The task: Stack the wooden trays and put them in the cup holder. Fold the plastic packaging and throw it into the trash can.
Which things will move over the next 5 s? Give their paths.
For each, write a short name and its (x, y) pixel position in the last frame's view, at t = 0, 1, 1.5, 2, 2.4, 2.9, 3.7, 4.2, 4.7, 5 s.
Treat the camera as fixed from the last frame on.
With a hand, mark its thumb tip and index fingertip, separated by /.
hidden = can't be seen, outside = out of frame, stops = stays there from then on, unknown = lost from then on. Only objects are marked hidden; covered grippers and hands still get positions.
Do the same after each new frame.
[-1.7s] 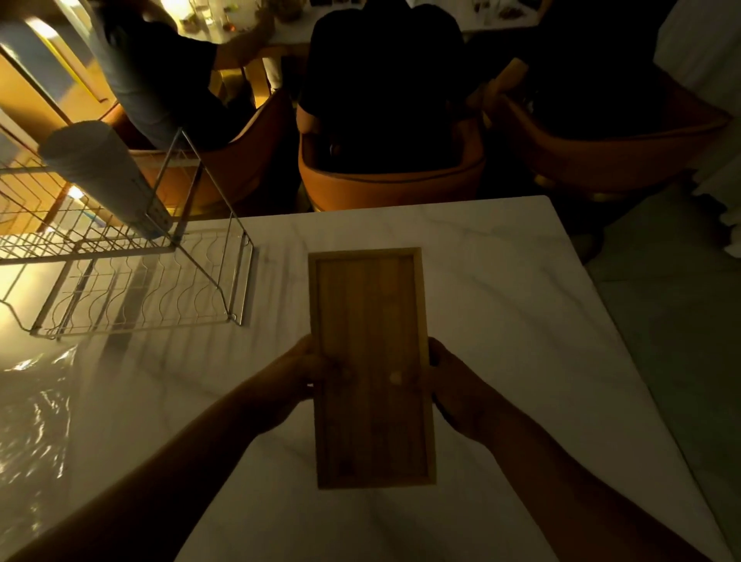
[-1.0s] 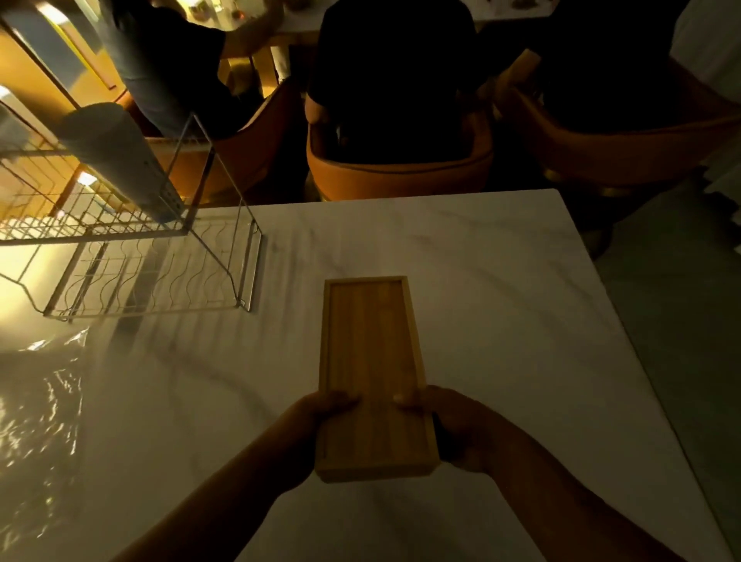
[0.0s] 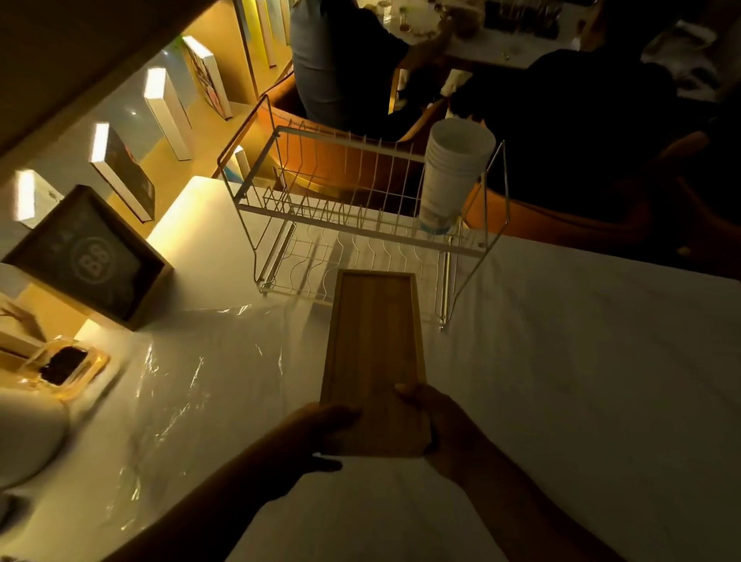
stacked wooden trays: (374, 359) (381, 263) (381, 264) (381, 265) (374, 274) (372, 270) (379, 266) (383, 266) (384, 285) (384, 285)
clear plastic packaging: (203, 406) (203, 406) (203, 406) (203, 406) (203, 406) (203, 406) (203, 406) (203, 406) (203, 406) (229, 399)
left hand: (364, 415)/(350, 407) (370, 290)/(358, 296) (366, 294)/(350, 293) (362, 295)/(355, 310) (341, 319)/(338, 325) (337, 300)/(329, 303) (345, 282)/(335, 285) (348, 280)/(347, 300) (251, 403)/(232, 376) (222, 450)/(200, 415)
right hand: (390, 390)/(381, 385) (389, 298)/(387, 306) (389, 298)/(399, 308) (389, 298)/(397, 310) (385, 313)/(401, 324) (394, 306)/(406, 308) (405, 287)/(411, 282) (407, 293)/(410, 301) (328, 393)/(338, 382) (243, 439)/(239, 397)

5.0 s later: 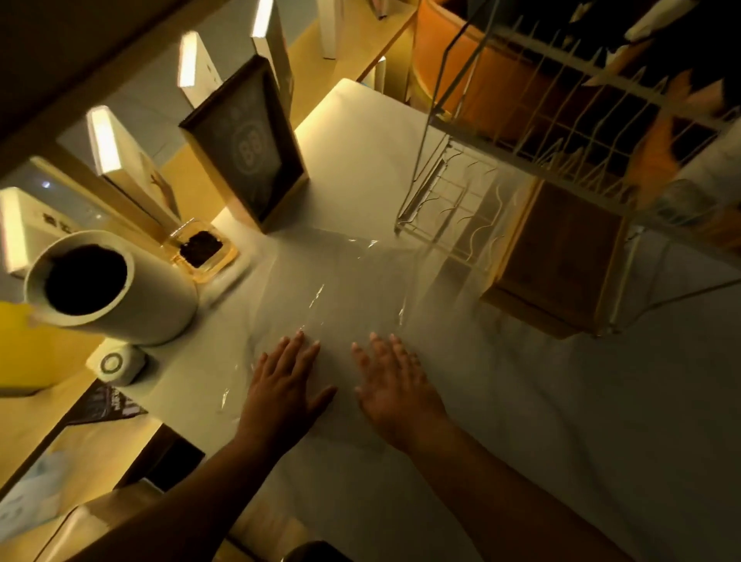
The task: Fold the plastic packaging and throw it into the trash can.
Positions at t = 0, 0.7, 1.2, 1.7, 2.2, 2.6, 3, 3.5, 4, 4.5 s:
clear plastic packaging: (330, 330) (409, 378) (717, 545) outside hidden hidden hidden hidden hidden hidden
left hand: (334, 387)/(314, 342) (410, 443)/(404, 436) (606, 498)/(575, 520) outside unknown
right hand: (358, 385)/(360, 340) (449, 398)/(453, 394) outside outside unknown

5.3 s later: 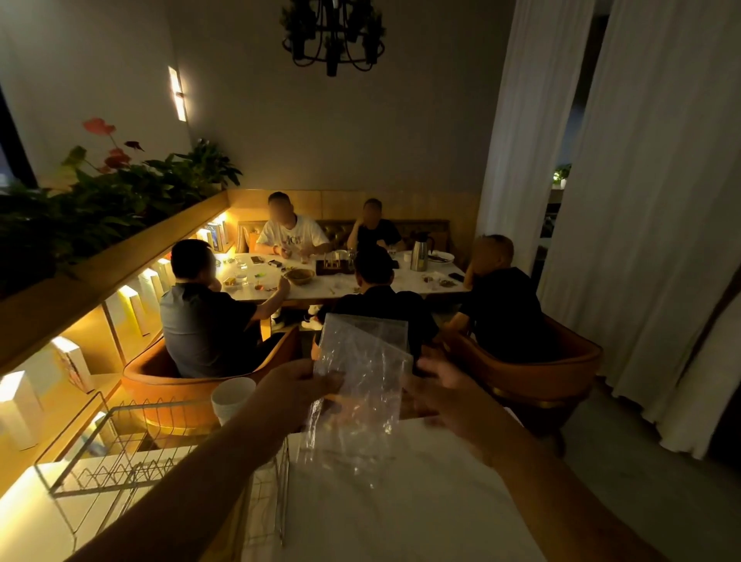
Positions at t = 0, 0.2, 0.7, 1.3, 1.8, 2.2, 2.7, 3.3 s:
clear plastic packaging: (359, 394) (366, 395) (370, 450) (294, 519) outside outside outside hidden
left hand: (342, 377)/(344, 381) (345, 382)/(350, 389) (329, 418)/(349, 411) (295, 511)/(298, 501) outside outside outside unknown
right hand: (399, 380)/(402, 367) (395, 394)/(387, 399) (415, 419)/(397, 415) (320, 504)/(294, 505) outside outside outside unknown

